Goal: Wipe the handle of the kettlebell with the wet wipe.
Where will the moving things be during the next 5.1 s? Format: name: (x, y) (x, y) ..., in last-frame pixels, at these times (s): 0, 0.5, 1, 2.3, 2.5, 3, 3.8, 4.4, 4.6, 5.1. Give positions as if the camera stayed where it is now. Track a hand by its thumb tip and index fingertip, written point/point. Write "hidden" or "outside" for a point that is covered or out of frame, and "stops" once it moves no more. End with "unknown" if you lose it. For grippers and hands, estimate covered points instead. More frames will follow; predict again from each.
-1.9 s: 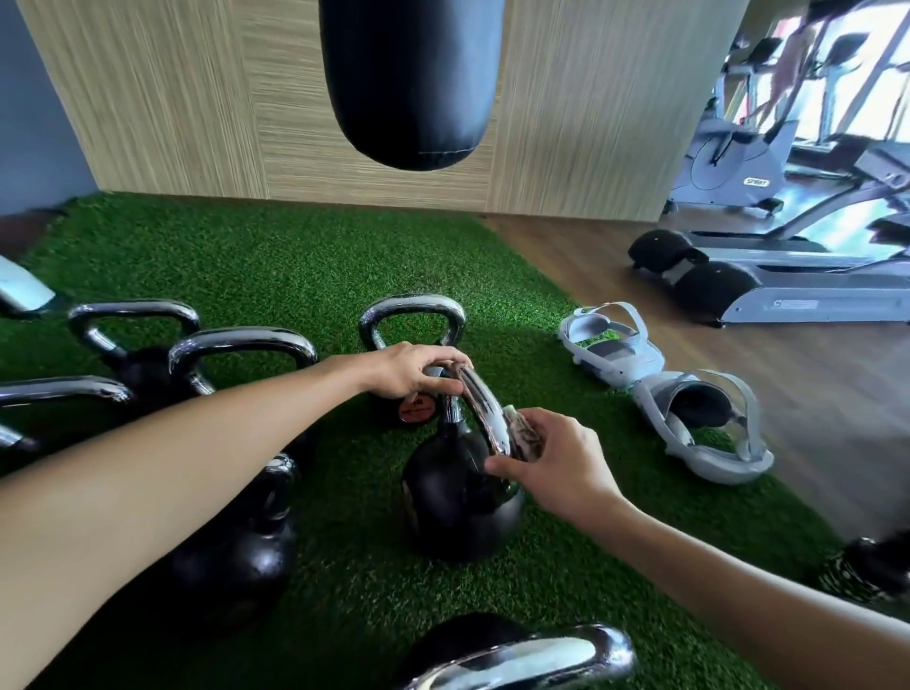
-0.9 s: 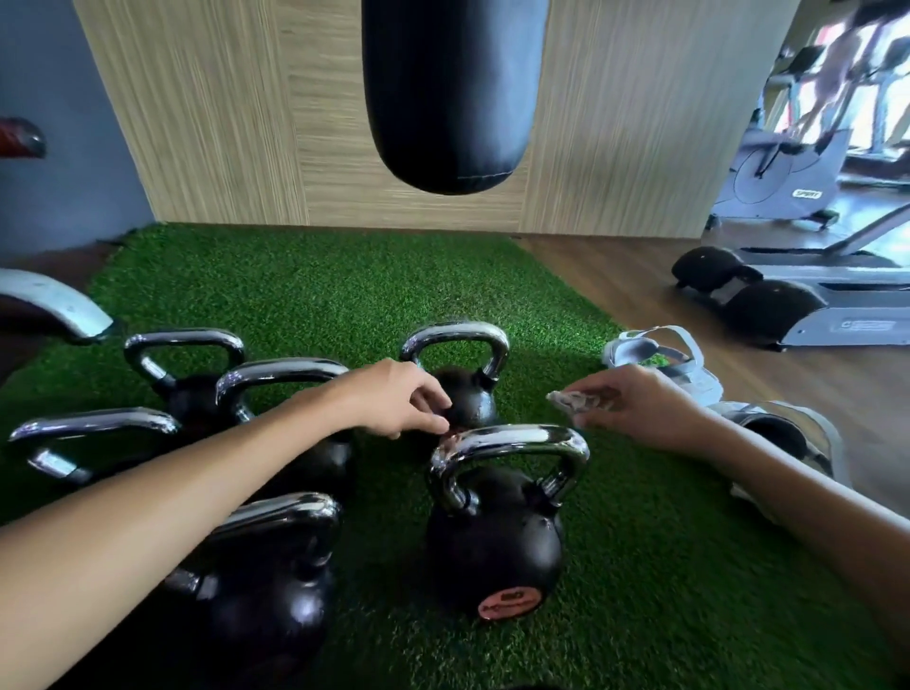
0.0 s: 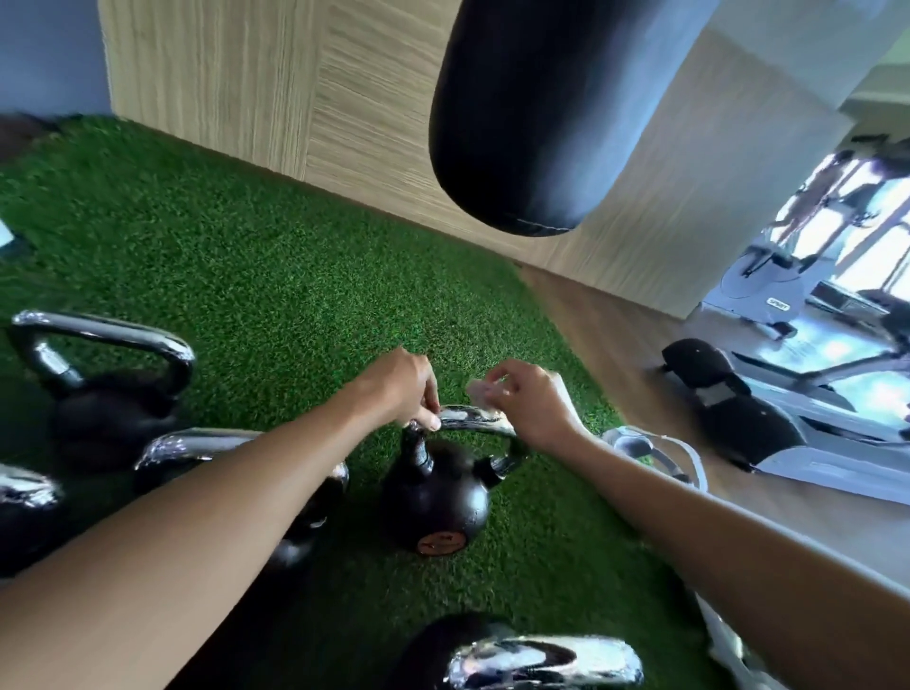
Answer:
crumpled wet wipe: (483, 391) (483, 410) (492, 411) (531, 430) (532, 465) (538, 456) (504, 389) (505, 414) (516, 410) (476, 433)
smaller black kettlebell with chrome handle: (444, 484) (444, 484) (444, 484) (444, 484) (444, 484) (444, 484) (444, 484) (459, 484) (470, 481) (476, 482)
left hand: (437, 428)/(429, 411) (439, 423)/(434, 408) (428, 422)/(430, 406) (450, 424)/(444, 408) (451, 421)/(444, 409) (451, 420)/(439, 406) (509, 388)/(486, 387) (509, 430)/(499, 409) (517, 421)/(509, 406) (487, 434)/(471, 427)
right hand: (476, 388)/(485, 387) (481, 409)/(472, 399) (497, 413)/(488, 399) (538, 427)/(532, 433) (534, 463)/(528, 470) (533, 460)/(527, 460) (523, 416)/(519, 379) (520, 439)/(522, 427) (546, 446)/(547, 438) (560, 451)/(568, 452)

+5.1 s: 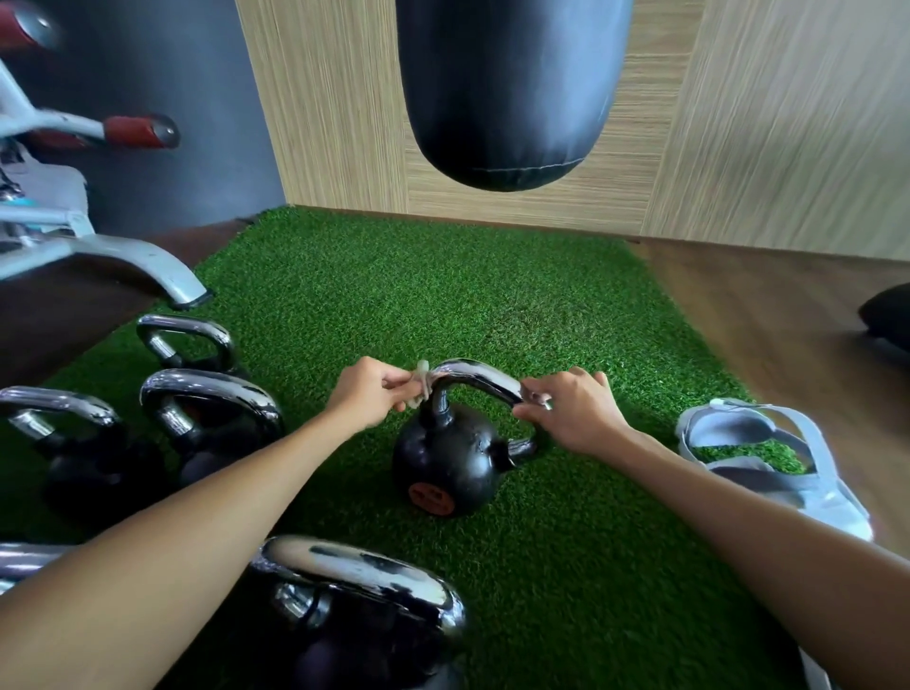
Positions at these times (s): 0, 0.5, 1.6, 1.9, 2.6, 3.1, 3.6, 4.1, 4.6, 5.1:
crumpled wet wipe: (419, 384) (415, 369) (394, 387) (412, 388) (408, 357) (445, 435) (424, 454) (444, 380) (520, 380) (520, 406)
smaller black kettlebell with chrome handle: (454, 444) (451, 442) (419, 445) (422, 441) (419, 445) (426, 447) (423, 446) (421, 448) (439, 451) (427, 443)
left hand: (426, 383)/(421, 380) (421, 376)/(412, 366) (399, 387)/(396, 389) (421, 393)/(402, 392) (420, 363)/(411, 359) (451, 452)/(442, 439) (429, 460)/(421, 457) (413, 415)/(429, 385) (483, 400)/(422, 349) (427, 428)/(431, 344)
right hand: (512, 401)/(531, 405) (504, 405)/(506, 378) (437, 412)/(467, 429) (454, 418)/(479, 434) (449, 418)/(467, 436) (464, 418)/(462, 424) (461, 419)/(465, 399) (446, 401)/(445, 381) (526, 396)/(526, 379) (514, 414)/(518, 412)

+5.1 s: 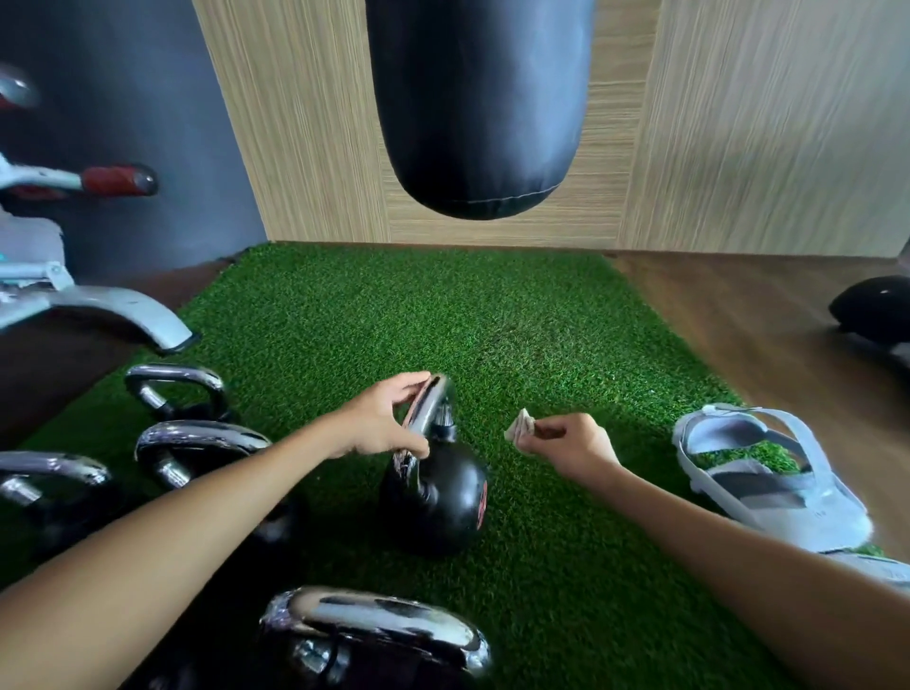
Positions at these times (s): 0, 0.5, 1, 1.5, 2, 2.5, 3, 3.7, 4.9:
crumpled wet wipe: (520, 430) (458, 417) (459, 389) (439, 414) (421, 480) (462, 477) (424, 451) (370, 440) (416, 405)
smaller black kettlebell with chrome handle: (432, 475) (439, 471) (441, 469) (442, 474) (435, 468) (435, 473) (418, 467) (399, 470) (391, 467)
left hand: (431, 461)/(428, 375) (408, 463)/(437, 369) (410, 459)/(438, 372) (410, 469)/(435, 371) (407, 467)/(434, 370) (425, 449)/(433, 371) (394, 431)/(406, 370) (369, 421)/(378, 375) (370, 426)/(381, 385)
right hand: (516, 439)/(519, 437) (450, 422)/(456, 409) (452, 397)/(449, 395) (436, 423)/(440, 411) (419, 487)/(421, 481) (461, 484)/(458, 477) (427, 462)/(423, 449) (366, 451)/(366, 441) (418, 402)/(417, 409)

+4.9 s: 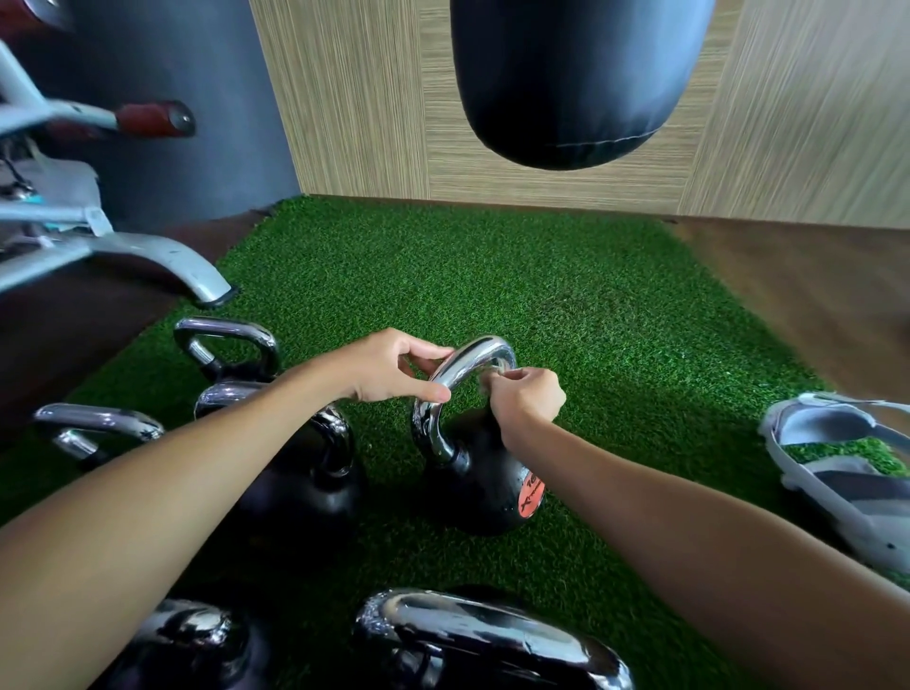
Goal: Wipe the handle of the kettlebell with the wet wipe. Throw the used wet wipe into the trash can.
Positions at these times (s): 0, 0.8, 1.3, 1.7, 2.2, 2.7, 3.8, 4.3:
crumpled wet wipe: (491, 377) (598, 355) (537, 352) (561, 368) (560, 381) (445, 216) hidden hidden
smaller black kettlebell with chrome handle: (476, 447) (510, 467) (516, 463) (506, 464) (487, 457) (456, 316) hidden hidden
left hand: (451, 399)/(456, 353) (496, 423)/(490, 367) (489, 428)/(473, 381) (461, 416)/(470, 360) (446, 401)/(468, 343) (293, 270)/(264, 210) unknown
right hand: (492, 373)/(493, 382) (596, 358)/(594, 343) (548, 381)/(520, 345) (543, 398)/(537, 364) (544, 404)/(546, 382) (445, 215)/(420, 216) unknown

